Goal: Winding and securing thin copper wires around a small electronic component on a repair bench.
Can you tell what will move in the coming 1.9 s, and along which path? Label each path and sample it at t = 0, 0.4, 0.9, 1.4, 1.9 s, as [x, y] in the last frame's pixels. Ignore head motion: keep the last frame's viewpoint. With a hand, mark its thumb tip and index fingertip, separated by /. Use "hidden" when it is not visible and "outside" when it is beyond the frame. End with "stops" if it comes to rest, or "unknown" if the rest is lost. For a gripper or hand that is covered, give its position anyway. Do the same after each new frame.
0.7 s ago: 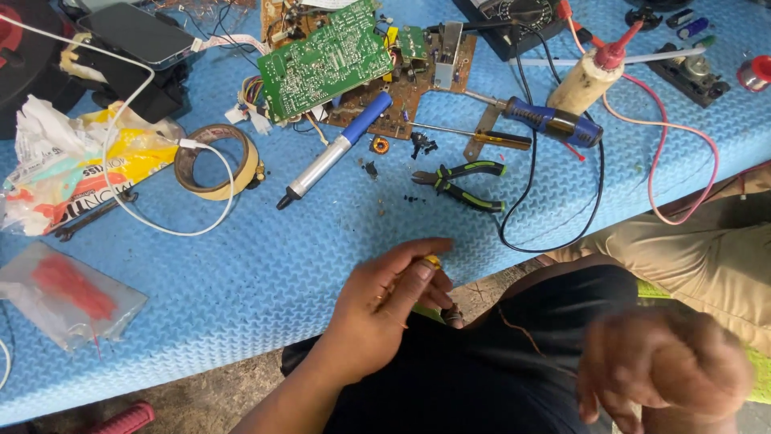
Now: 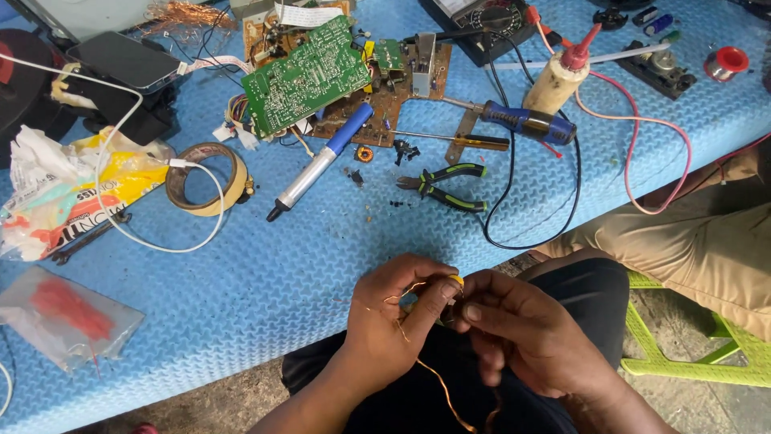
small yellow toroid core: [455, 282] [448, 290] [455, 305] [443, 291] [450, 292]
thin copper wire strand: [448, 398] [533, 369] [510, 378] [504, 387] [479, 386]
left hand: [451, 285]/[453, 279] [435, 276]/[433, 297] [450, 287]/[443, 312] [431, 276]/[439, 294] [438, 280]/[445, 299]
right hand: [468, 310]/[456, 301] [463, 301]/[459, 292] [467, 302]/[465, 301] [465, 293]/[459, 297] [461, 290]/[453, 293]

